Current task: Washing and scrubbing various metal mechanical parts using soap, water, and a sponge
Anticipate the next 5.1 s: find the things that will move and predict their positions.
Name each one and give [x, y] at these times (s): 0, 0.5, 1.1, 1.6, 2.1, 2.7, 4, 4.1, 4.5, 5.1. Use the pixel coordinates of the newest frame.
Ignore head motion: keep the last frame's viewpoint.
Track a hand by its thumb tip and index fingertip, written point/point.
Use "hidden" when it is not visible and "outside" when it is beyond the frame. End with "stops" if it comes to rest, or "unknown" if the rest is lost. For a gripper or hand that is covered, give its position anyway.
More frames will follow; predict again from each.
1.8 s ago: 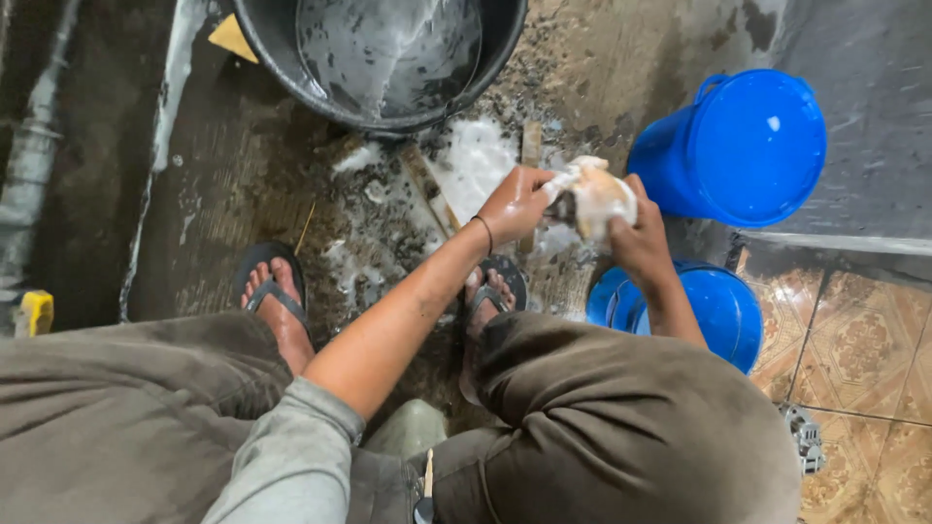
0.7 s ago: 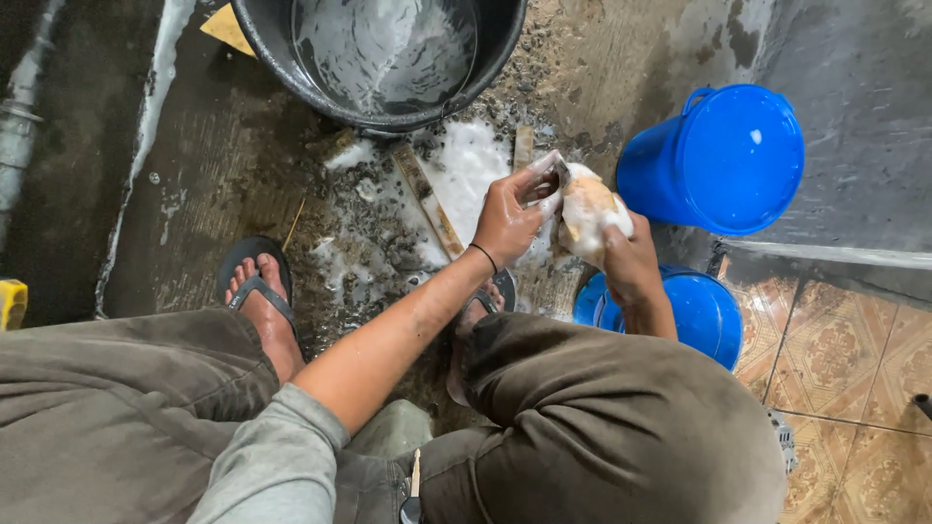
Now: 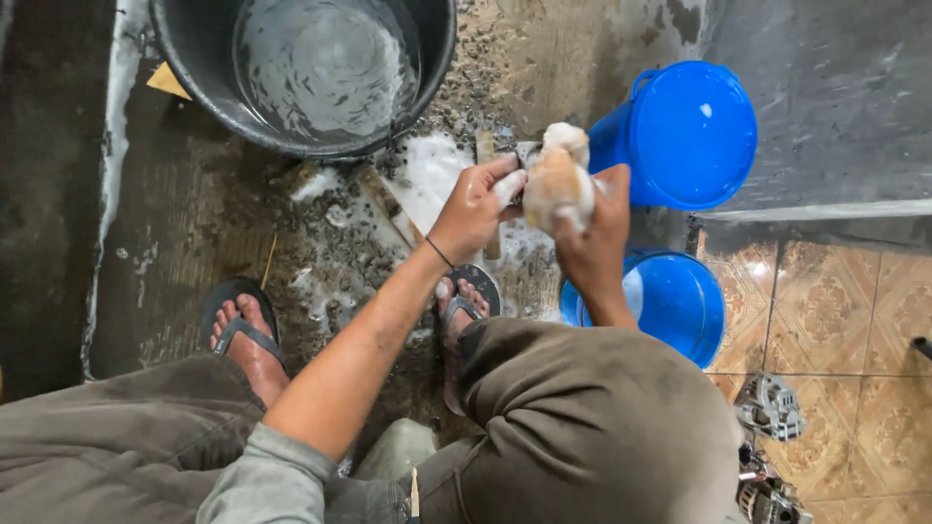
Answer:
soapy yellow sponge: [559, 182] [541, 198] [570, 217] [525, 186] [508, 207] [645, 308] [600, 269] stops
small square metal cover: [523, 163] [511, 198] [519, 186] [493, 174] [488, 185] [456, 191] [469, 187] [477, 193] [477, 184] [474, 178]
wooden-handled scrub brush: [486, 154] [486, 154] [486, 154] [486, 154] [486, 154] [486, 154] [475, 146] [481, 142] stops
left hand: [524, 171]/[536, 164] [510, 205]/[516, 186] [509, 189]/[515, 185] [504, 176]/[501, 176] [486, 185]/[487, 203] [448, 189]/[450, 182] [466, 186]/[469, 190] [473, 190]/[475, 193] stops
right hand: [563, 216]/[565, 190] [545, 221]/[540, 212] [596, 210]/[575, 206] [525, 218]/[534, 191] [516, 249]/[518, 226] [685, 318]/[725, 296] [493, 224]/[501, 200] [492, 220]/[502, 194] [489, 220]/[494, 205] [486, 221]/[489, 216]

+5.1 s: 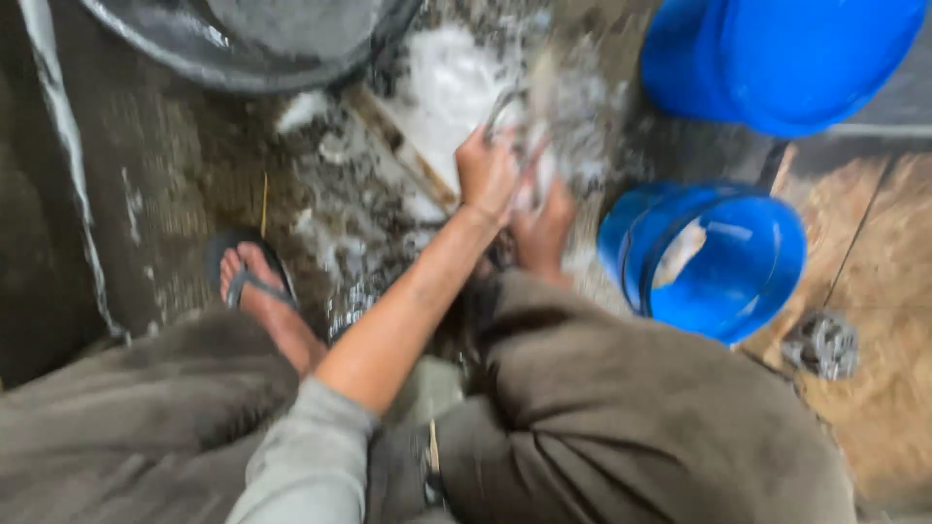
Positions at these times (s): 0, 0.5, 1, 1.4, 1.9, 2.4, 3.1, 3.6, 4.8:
small square metal cover: [508, 121] [532, 141] [539, 152] [518, 145] [528, 131] [514, 133] [514, 126] [511, 138] [538, 151]
wooden-handled scrub brush: [540, 116] [534, 117] [504, 129] [474, 142] [561, 102] [507, 144] [470, 147] [417, 135] [422, 157]
left hand: [511, 138]/[512, 145] [523, 131]/[525, 139] [524, 130]/[525, 138] [512, 119]/[516, 128] [517, 117]/[525, 119] [512, 133]/[511, 135] [504, 125]/[506, 127] [502, 136]/[511, 140] [525, 171]/[528, 145]
right hand: [524, 182]/[528, 174] [532, 179]/[543, 166] [540, 166]/[553, 145] [530, 182]/[540, 171] [597, 148]/[610, 114] [563, 177]/[575, 142] [532, 177]/[542, 143] [531, 169]/[539, 144] [532, 176]/[549, 148]

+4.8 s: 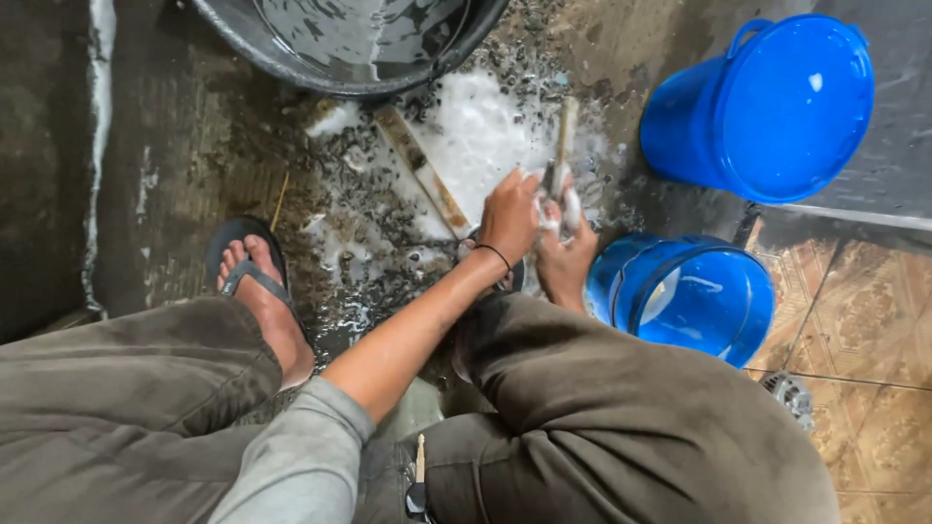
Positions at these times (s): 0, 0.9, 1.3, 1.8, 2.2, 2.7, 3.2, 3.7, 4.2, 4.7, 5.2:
small square metal cover: [549, 185] [555, 179] [554, 176] [560, 175] [555, 173] [553, 178] [541, 161] [529, 159] [537, 178] [554, 176] [555, 181]
wooden-handled scrub brush: [562, 166] [577, 158] [577, 153] [578, 154] [569, 151] [577, 151] [606, 168] [577, 162] stops
left hand: [535, 202]/[541, 179] [541, 196]/[549, 180] [546, 198]/[550, 182] [539, 199]/[545, 179] [542, 200]/[545, 182] [546, 190]/[550, 172] [534, 170]/[533, 157] [537, 165]/[531, 158] [535, 186]/[531, 172] [544, 193]/[541, 184] [545, 195]/[540, 194]
right hand: [545, 207]/[563, 183] [557, 199]/[574, 180] [555, 200]/[574, 181] [551, 196]/[551, 197] [550, 199]/[569, 180] [555, 193]/[558, 198] [591, 218]/[608, 189] [563, 213]/[581, 182] [553, 204]/[573, 174] [556, 199]/[575, 175] [550, 204]/[570, 178]

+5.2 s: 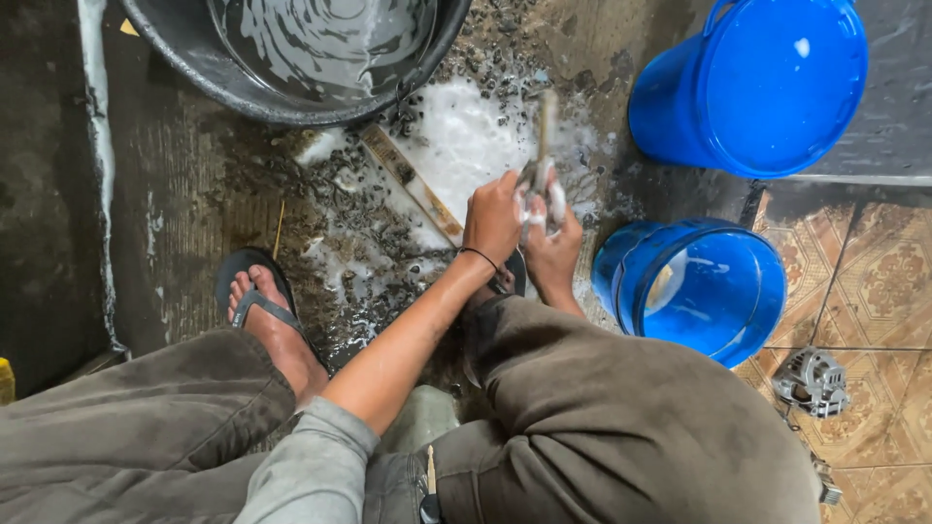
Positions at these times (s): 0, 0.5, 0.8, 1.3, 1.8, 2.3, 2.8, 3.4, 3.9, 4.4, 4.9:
small square metal cover: [533, 179] [532, 174] [532, 181] [531, 182] [532, 181] [512, 97] [40, 104] [106, 92] [101, 84] [48, 120] [67, 73]
wooden-handled scrub brush: [545, 157] [546, 153] [550, 159] [545, 160] [549, 158] [536, 171] [426, 203] stops
left hand: [525, 194]/[520, 194] [518, 191]/[517, 186] [522, 191]/[521, 178] [523, 194]/[520, 178] [527, 194]/[526, 181] [488, 123]/[495, 98] [17, 129]/[50, 110] [74, 116]/[108, 99] [87, 111]/[90, 95] [27, 134]/[16, 115] [77, 106]/[37, 78]
right hand: [529, 203]/[546, 175] [531, 199]/[546, 172] [531, 196]/[548, 175] [527, 197]/[545, 173] [527, 199]/[533, 182] [530, 199]/[545, 176] outside outside/[122, 17] outside outside outside

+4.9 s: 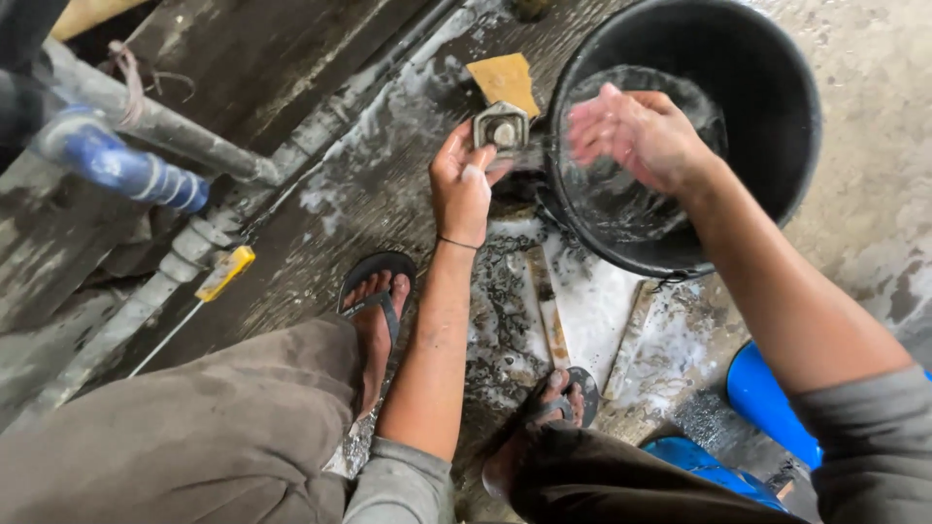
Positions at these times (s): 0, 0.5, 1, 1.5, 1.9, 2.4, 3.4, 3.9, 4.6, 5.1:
small square metal cover: [502, 132] [492, 147] [492, 147] [504, 145] [515, 131] [545, 132] [718, 365] [728, 362] [739, 369] [739, 370]
wooden-handled scrub brush: [629, 341] [629, 341] [629, 341] [629, 341] [629, 341] [629, 341] [630, 340] [724, 514] outside outside
left hand: [489, 150]/[480, 122] [473, 146]/[471, 120] [476, 148]/[469, 137] [487, 142]/[486, 128] [493, 128]/[493, 123] [527, 144]/[521, 110] [719, 352]/[722, 342] [721, 370]/[722, 344] [723, 382]/[731, 350] [731, 370]/[735, 349]
right hand: [611, 85]/[578, 117] [605, 126]/[583, 152] [644, 139]/[639, 148] [634, 105]/[621, 127] [627, 147]/[616, 160] [764, 286]/[740, 273] [643, 385]/[665, 390] outside outside outside

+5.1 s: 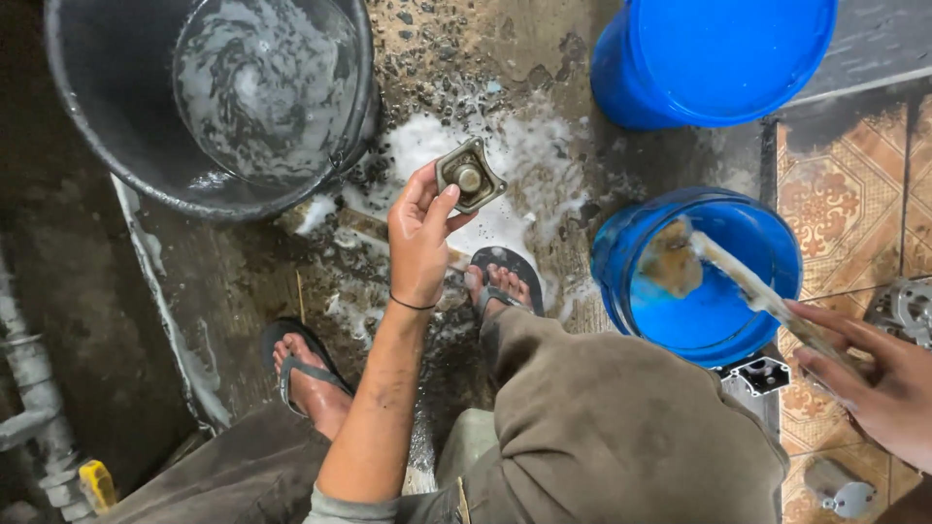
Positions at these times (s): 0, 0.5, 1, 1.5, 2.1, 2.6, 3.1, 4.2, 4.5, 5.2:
small square metal cover: [469, 178] [448, 192] [437, 177] [461, 188] [464, 194] [465, 186] [468, 184] [482, 185] [486, 183] [494, 179]
wooden-handled scrub brush: [767, 301] [515, 211] [533, 145] [476, 152] [476, 167] [478, 160] [484, 158] [498, 148] stops
left hand: [453, 192]/[451, 161] [431, 184]/[435, 168] [424, 173]/[421, 160] [467, 196]/[455, 174] [475, 202]/[460, 170] [472, 199]/[460, 170] [473, 198]/[461, 170] [478, 192]/[468, 166] [483, 201]/[471, 163] [493, 202]/[491, 167]
right hand: [803, 363]/[794, 307] [536, 266]/[529, 229] [539, 216]/[540, 177] [488, 211]/[487, 173] [483, 222]/[485, 186] [485, 219]/[487, 184] [486, 217]/[489, 185] [495, 199]/[501, 168] [492, 208]/[492, 178] [519, 223]/[525, 185]

